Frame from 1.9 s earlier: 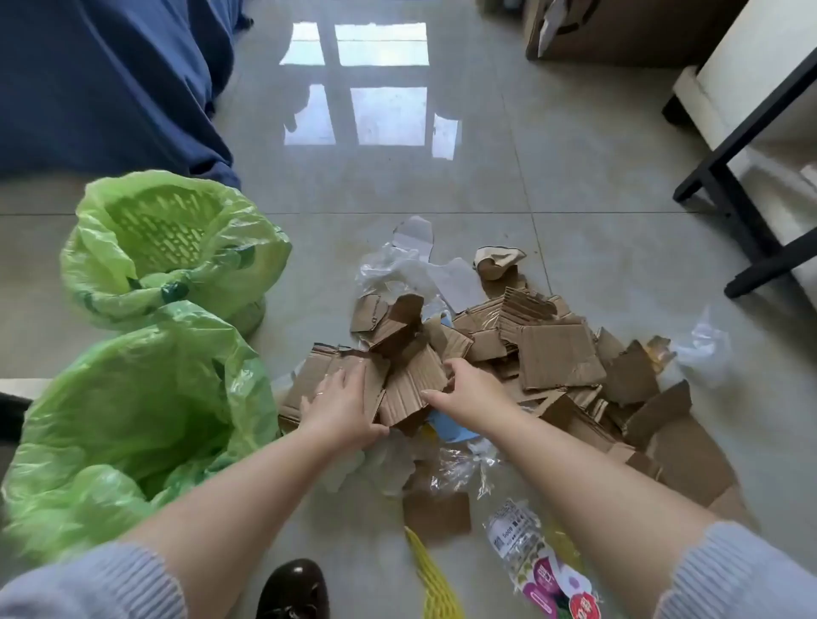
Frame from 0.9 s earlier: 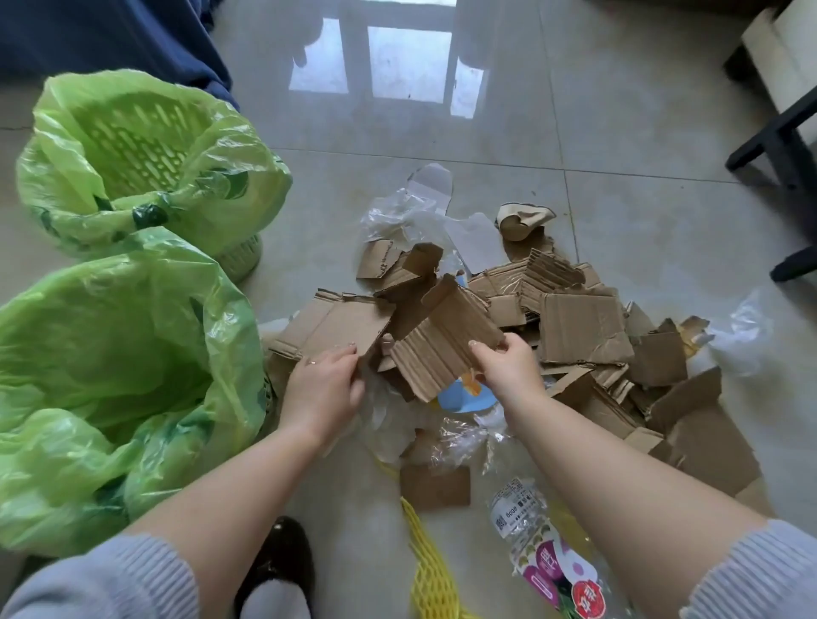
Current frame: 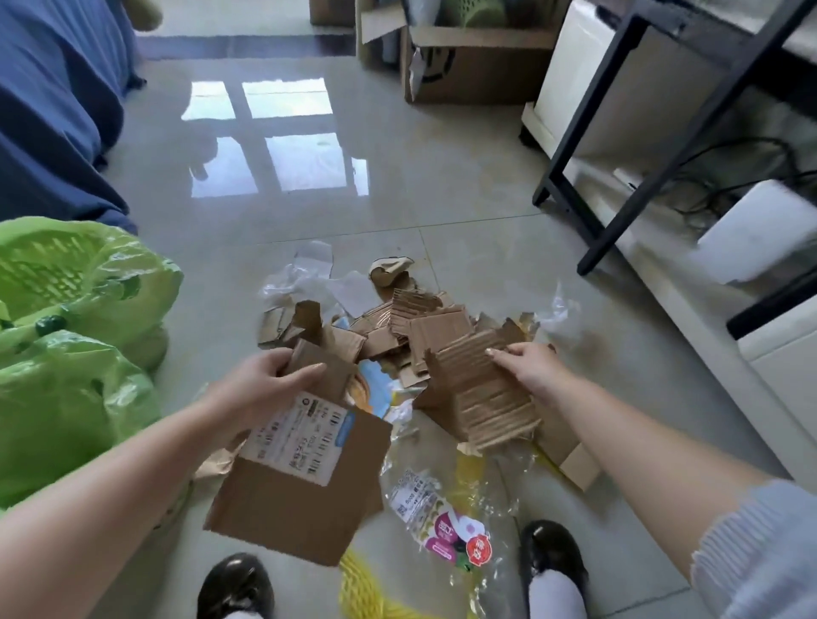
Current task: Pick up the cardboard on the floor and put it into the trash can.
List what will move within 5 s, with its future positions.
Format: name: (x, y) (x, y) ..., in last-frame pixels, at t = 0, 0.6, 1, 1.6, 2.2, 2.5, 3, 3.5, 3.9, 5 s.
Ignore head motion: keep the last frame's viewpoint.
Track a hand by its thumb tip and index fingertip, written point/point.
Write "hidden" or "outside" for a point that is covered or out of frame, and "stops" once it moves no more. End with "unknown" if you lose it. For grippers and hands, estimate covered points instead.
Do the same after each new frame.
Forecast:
cardboard piece with shipping label: (304, 459) (293, 409) (260, 411) (301, 340) (278, 318) (192, 328) outside outside outside outside
bunch of torn brown cardboard pieces: (485, 385) (452, 413) (450, 393) (458, 358) (447, 337) (406, 287) outside outside outside (28, 484)
left hand: (325, 366)/(321, 374) (333, 368)/(316, 373) (316, 390)/(306, 380) (328, 346)/(327, 348) (310, 313)/(310, 305) (246, 284)/(230, 263) outside outside outside outside
right hand: (484, 351)/(485, 365) (445, 406)/(458, 400) (453, 385)/(456, 352) (444, 344)/(451, 337) (447, 323)/(453, 306) (422, 288)/(417, 278) (37, 358)/(52, 338) (21, 403)/(12, 360) (11, 465)/(51, 392) (6, 419)/(25, 393)

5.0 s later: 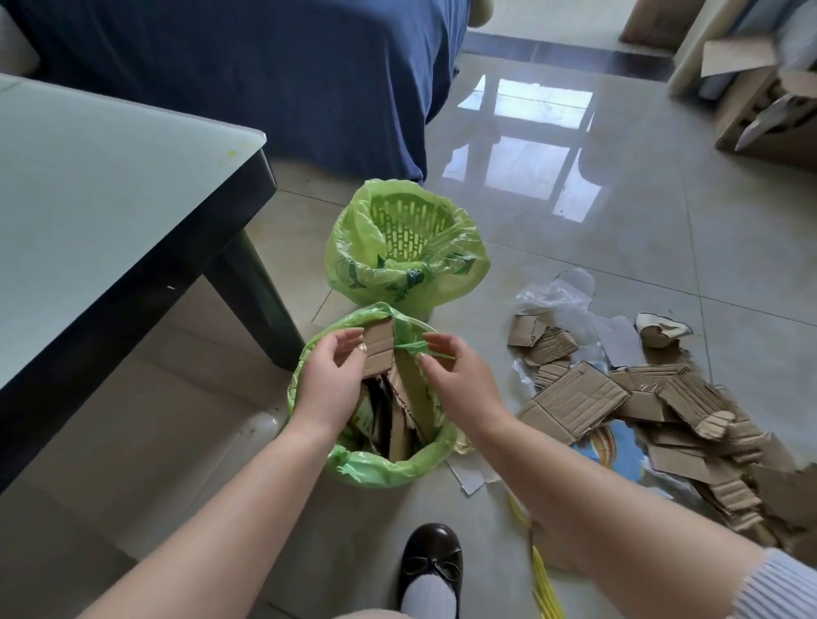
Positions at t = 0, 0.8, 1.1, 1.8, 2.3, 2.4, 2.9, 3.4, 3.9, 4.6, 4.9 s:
creased rectangular cardboard piece: (573, 403) (573, 403) (573, 409) (579, 410) (527, 333) (527, 336) (526, 346) (541, 332) (543, 372) (547, 355) (535, 290)
bunch of ribbed cardboard scraps: (697, 405) (697, 405) (687, 402) (686, 411) (696, 402) (689, 407) (685, 408) (705, 396) (665, 386) (670, 368) (683, 333)
left hand: (361, 345)/(366, 328) (604, 362)/(599, 356) (586, 409)/(557, 372) (588, 399)/(571, 379) (541, 313)/(530, 318) (538, 317)/(526, 320) (538, 329)/(525, 327) (540, 315)/(539, 317) (538, 354)/(546, 361) (543, 339)/(544, 337) (529, 276)/(526, 257)
right hand: (416, 354)/(420, 335) (718, 375)/(712, 365) (687, 412)/(699, 395) (678, 403)/(709, 385) (688, 394)/(686, 384) (677, 397)/(671, 384) (675, 396)/(670, 382) (724, 404)/(718, 376) (685, 399)/(678, 391) (683, 379)/(679, 367) (707, 351)/(694, 331)

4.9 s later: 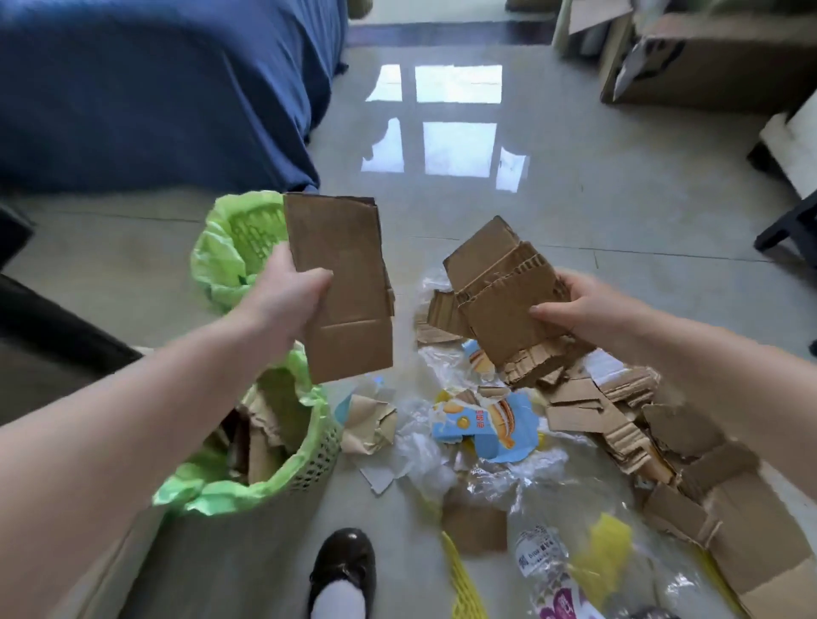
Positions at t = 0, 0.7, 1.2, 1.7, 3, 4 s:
creased rectangular cardboard piece: (340, 286) (89, 410) (164, 409) (171, 412) (191, 395) (166, 405)
bunch of ribbed cardboard scraps: (508, 297) (259, 387) (269, 421) (244, 424) (272, 433) hidden
left hand: (331, 273)/(328, 253) (88, 396)/(107, 356) (169, 418)/(178, 374) (184, 438)/(173, 384) (200, 437)/(196, 390) (370, 373)/(375, 351)
right hand: (529, 312)/(518, 294) (256, 369)/(265, 340) (249, 382)/(258, 381) (221, 408)/(248, 344) (265, 386)/(268, 406) (468, 355)/(463, 347)

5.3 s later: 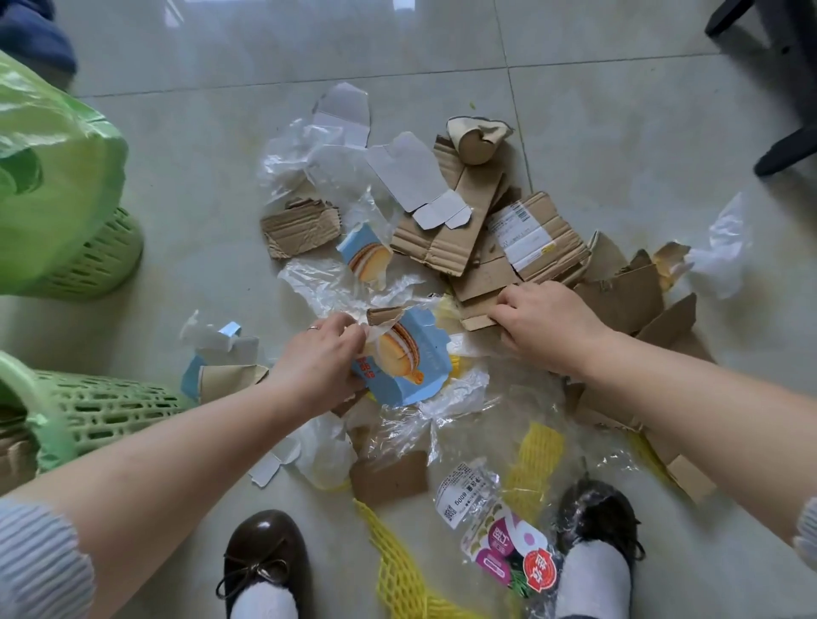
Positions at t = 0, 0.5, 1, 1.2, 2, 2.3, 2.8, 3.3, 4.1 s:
blue printed carton scraps: (396, 360) (378, 341) (410, 346) (410, 347) (377, 345) (344, 274) (366, 266) (377, 256) outside
bunch of flat brown cardboard flaps: (492, 304) (547, 258) (538, 247) (526, 247) (556, 284) (530, 346) (527, 343) (535, 331) (169, 308)
left hand: (369, 375)/(360, 333) (361, 333)/(349, 337) (414, 326)/(401, 323) (414, 321)/(398, 313) (363, 323)/(355, 312) (316, 259)/(315, 251) (351, 268)/(352, 267) (365, 259)/(366, 259) outside
right hand: (508, 337)/(514, 329) (609, 251)/(591, 249) (573, 254)/(603, 208) (528, 244)/(562, 195) (563, 288)/(560, 278) (521, 347)/(522, 331) (523, 340)/(534, 325) (529, 330)/(539, 322) (309, 238)/(298, 174)

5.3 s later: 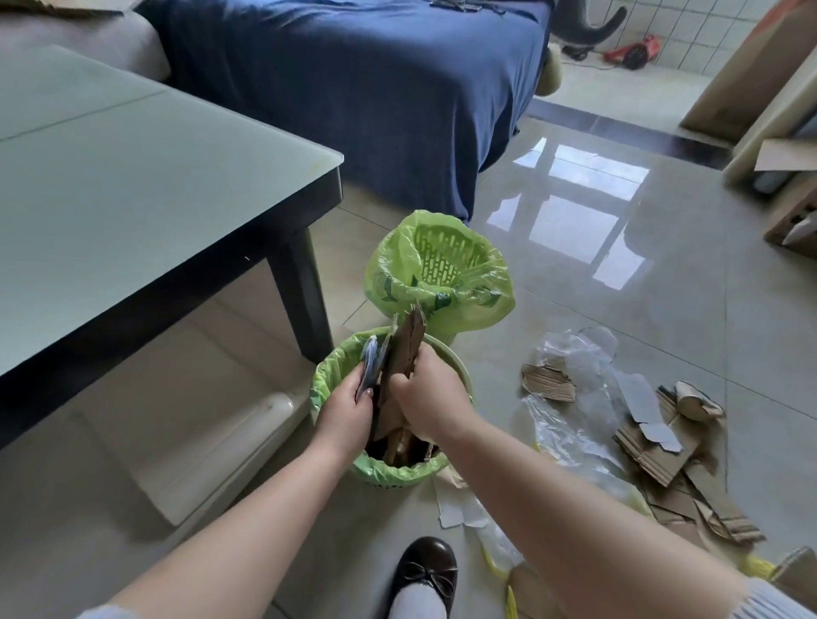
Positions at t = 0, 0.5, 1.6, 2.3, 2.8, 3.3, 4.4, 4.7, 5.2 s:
white card with brown cardboard piece: (657, 428) (657, 428) (657, 428) (657, 428) (659, 422) (663, 432) (669, 408) (618, 387) (608, 383)
bunch of narrow cardboard strips: (721, 502) (721, 502) (721, 502) (721, 502) (715, 495) (710, 496) (724, 472) (696, 438) (645, 430)
left hand: (370, 386)/(377, 353) (364, 394)/(383, 367) (742, 414)/(758, 408) (690, 468)/(677, 457) (664, 407)/(625, 412) (651, 422)/(643, 417) (658, 401)/(654, 399) (614, 381)/(593, 367) (597, 381)/(597, 375)
right hand: (400, 379)/(395, 360) (384, 397)/(371, 391) outside (796, 544)/(780, 533) (733, 505)/(733, 494) (714, 501)/(725, 512) (725, 470)/(715, 479) (701, 440)/(695, 450) (649, 429)/(662, 435)

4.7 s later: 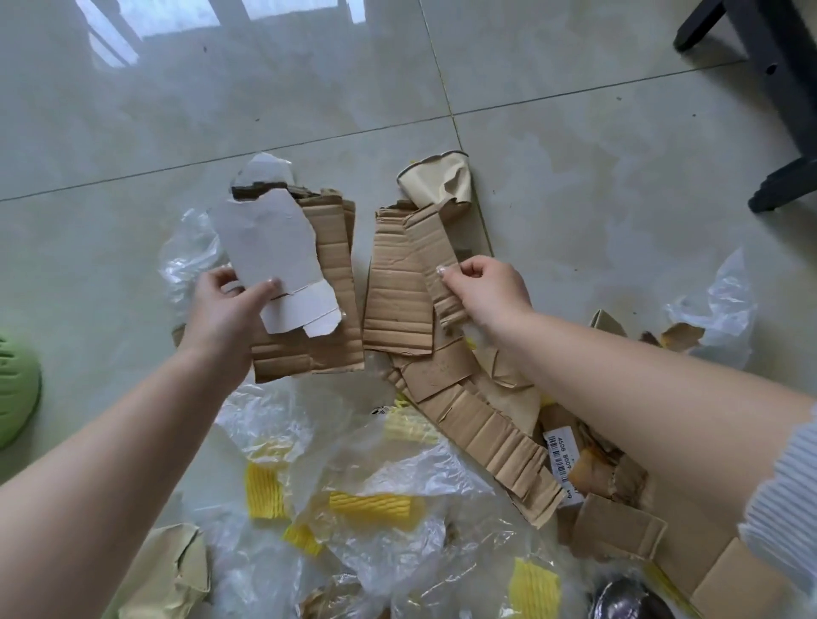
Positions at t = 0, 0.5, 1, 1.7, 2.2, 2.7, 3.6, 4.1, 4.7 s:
white card with brown cardboard piece: (294, 278) (276, 287) (281, 299) hidden hidden hidden outside hidden hidden
bunch of narrow cardboard strips: (435, 264) (378, 298) (491, 253) (116, 406) hidden outside outside outside outside
left hand: (279, 277)/(250, 266) (262, 293)/(258, 280) (269, 306)/(274, 288) unknown
right hand: (440, 264)/(444, 279) (378, 297)/(402, 284) (499, 251)/(494, 249) (94, 549)/(83, 458) unknown

